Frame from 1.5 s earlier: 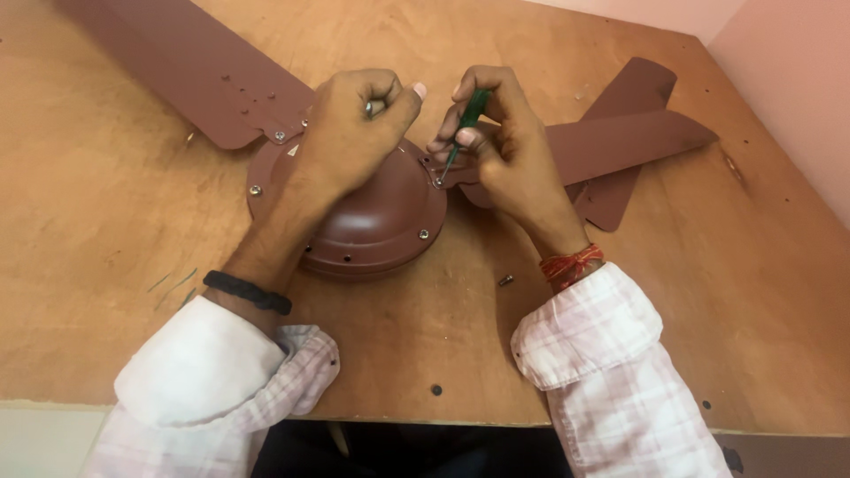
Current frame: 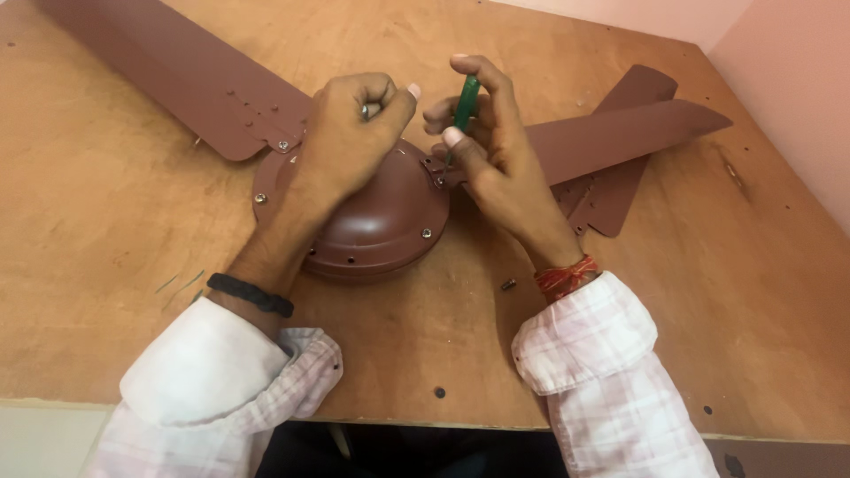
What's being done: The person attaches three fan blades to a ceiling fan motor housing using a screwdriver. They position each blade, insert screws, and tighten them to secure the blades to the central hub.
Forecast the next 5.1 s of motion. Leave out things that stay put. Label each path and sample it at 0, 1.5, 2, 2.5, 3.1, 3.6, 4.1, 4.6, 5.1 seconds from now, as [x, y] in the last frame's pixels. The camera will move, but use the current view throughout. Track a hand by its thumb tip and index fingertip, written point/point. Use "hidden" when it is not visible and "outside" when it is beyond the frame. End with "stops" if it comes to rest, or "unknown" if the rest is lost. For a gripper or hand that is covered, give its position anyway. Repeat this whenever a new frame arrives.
right hand: [447, 140]/[458, 63] [451, 133]/[472, 67] [453, 134]/[447, 87] [459, 133]/[468, 85] [458, 131]/[460, 87] [463, 130]/[463, 91] [460, 125]/[473, 52] [456, 123]/[470, 62] [455, 133]/[465, 75]

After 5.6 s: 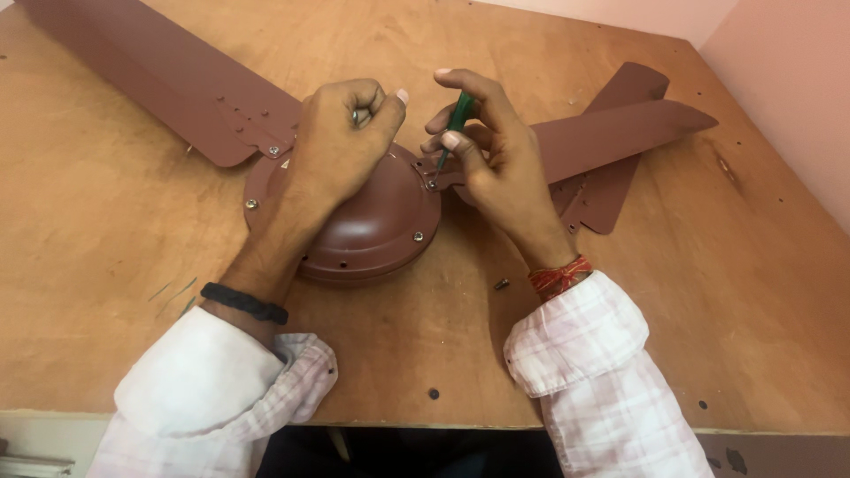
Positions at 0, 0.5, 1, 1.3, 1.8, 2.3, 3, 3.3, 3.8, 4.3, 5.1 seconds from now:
green-handled screwdriver: [454, 126] [466, 128] [463, 128] [468, 125] [463, 126] [455, 126] [456, 120] [458, 118] [456, 117] [457, 123] [494, 106]
left hand: [401, 94]/[376, 137] [397, 93]/[370, 139] [401, 93]/[374, 137] [401, 90]/[374, 134] [398, 92]/[373, 135] [399, 89]/[372, 131] [397, 91]/[370, 132] [398, 88]/[371, 130] [399, 86]/[374, 130] [399, 91]/[374, 133] [370, 79]/[357, 103]
right hand: [449, 140]/[442, 78] [440, 130]/[456, 84] [435, 143]/[453, 79] [449, 126]/[460, 67] [440, 135]/[453, 77] [433, 144]/[438, 112] [440, 138]/[450, 77] [441, 143]/[454, 64] [441, 134]/[455, 63] [458, 137]/[448, 70] [480, 106]/[504, 53]

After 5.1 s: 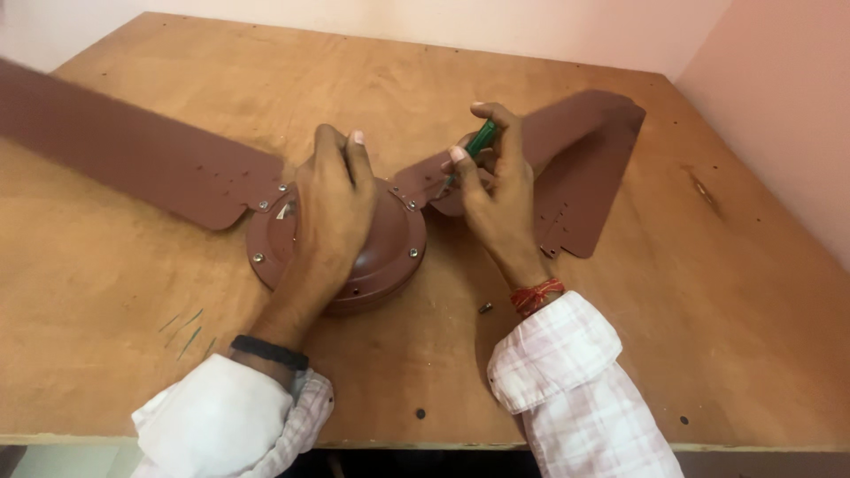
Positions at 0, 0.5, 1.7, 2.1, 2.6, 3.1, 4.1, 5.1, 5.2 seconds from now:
green-handled screwdriver: [470, 151] [474, 148] hidden hidden [528, 223] [488, 204] [482, 209] [486, 228] [485, 228]
brown fan motor housing with attached blades: [337, 239] [330, 238] [334, 232] [328, 219] stops
brown fan blade: [594, 179] [594, 179] [589, 174] [581, 175] [579, 170] [512, 172] [506, 169] [566, 218] [564, 218]
left hand: [358, 132]/[348, 152] [349, 157]/[325, 134] [407, 228]/[347, 172] [399, 202]/[329, 153] [402, 206]/[339, 149] [398, 201]/[403, 189] [398, 206]/[395, 198] [384, 204]/[377, 188] [386, 202]/[377, 184]
right hand: [457, 152]/[476, 106] [463, 150]/[483, 102] [503, 226]/[516, 210] [530, 240]/[562, 247] [512, 249]/[538, 227] [410, 211]/[418, 195] [454, 226]/[427, 174] [431, 213]/[447, 202] [427, 215]/[443, 203]

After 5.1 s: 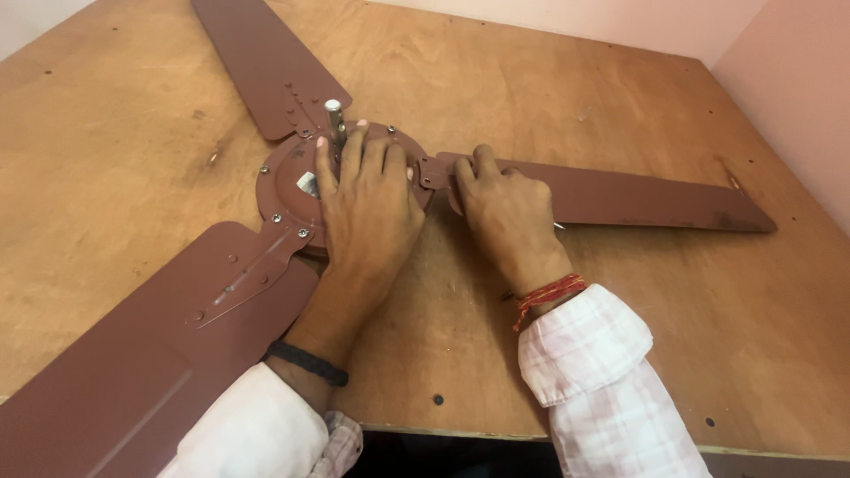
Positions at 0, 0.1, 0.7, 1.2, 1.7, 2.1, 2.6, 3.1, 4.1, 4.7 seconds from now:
green-handled screwdriver: [511, 204] [511, 204] [480, 191] [481, 191] [478, 188] [475, 189] hidden hidden hidden hidden
small metal screw: [507, 295] [507, 295] [507, 295] hidden hidden hidden [417, 131] [415, 132] [424, 163] hidden
left hand: [406, 174]/[399, 156] [409, 171]/[400, 152] [517, 306]/[497, 278] [495, 296]/[487, 290] [515, 346]/[514, 317] [489, 300]/[488, 288] [419, 128]/[413, 106] [425, 131]/[418, 118] [420, 164]/[428, 148] [415, 173]/[424, 164]
right hand: [453, 185]/[471, 174] [450, 187]/[468, 175] [478, 224]/[466, 167] [486, 227]/[465, 168] [487, 219]/[463, 166] [486, 221]/[462, 167] [485, 222]/[464, 171] [483, 217]/[467, 171] [468, 197]/[470, 176] [479, 200]/[471, 174]

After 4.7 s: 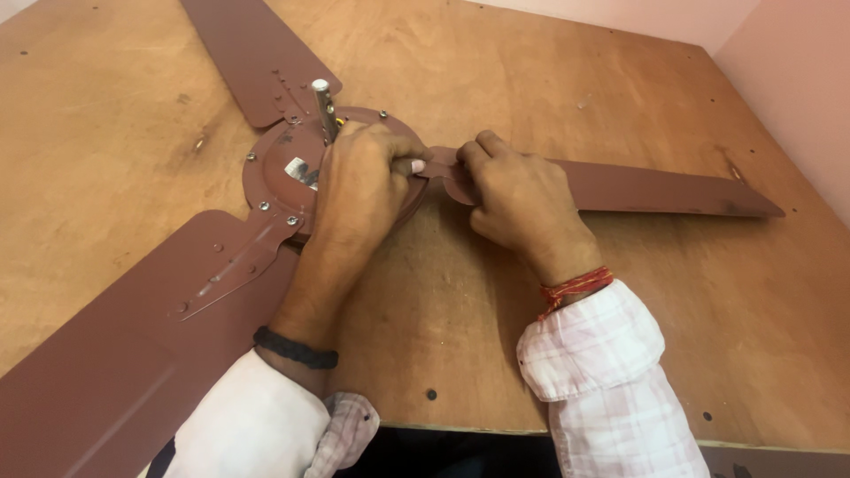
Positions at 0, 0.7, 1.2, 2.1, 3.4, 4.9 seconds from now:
brown fan blade: [602, 187] [600, 188] [599, 188] [599, 190] [600, 189] [618, 197]
left hand: [411, 161]/[420, 152] [422, 161]/[423, 148] [416, 160]/[424, 146] [420, 160]/[425, 126] [419, 171]/[424, 118] [400, 159]/[403, 123]
right hand: [476, 190]/[469, 163] [481, 201]/[471, 164] [480, 196]/[468, 163] [475, 196]/[468, 162] [475, 204]/[466, 161] [469, 120]/[493, 62]

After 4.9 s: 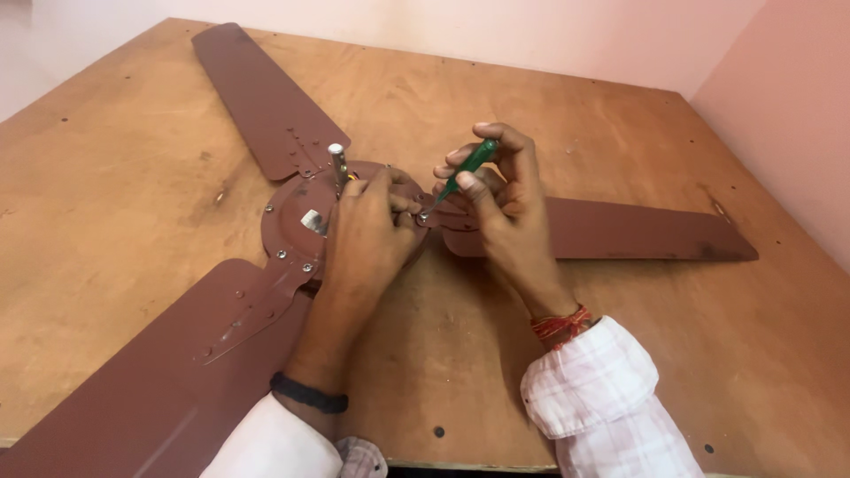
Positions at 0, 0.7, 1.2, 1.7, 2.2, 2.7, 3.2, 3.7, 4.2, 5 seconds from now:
green-handled screwdriver: [464, 171] [459, 176] [452, 176] [462, 180] [444, 178] [453, 171] [447, 180] [460, 180] stops
left hand: [401, 211]/[403, 180] [375, 159]/[362, 134] [428, 243]/[397, 184] [443, 279]/[430, 206] [437, 270]/[421, 210] stops
right hand: [460, 177]/[477, 129] [449, 180]/[460, 131] [442, 193]/[450, 133] [444, 197]/[466, 138] [430, 197]/[444, 130] [434, 186]/[469, 118] [431, 189]/[433, 138] [449, 188]/[452, 134] [445, 184]/[442, 149] [436, 191]/[451, 151]

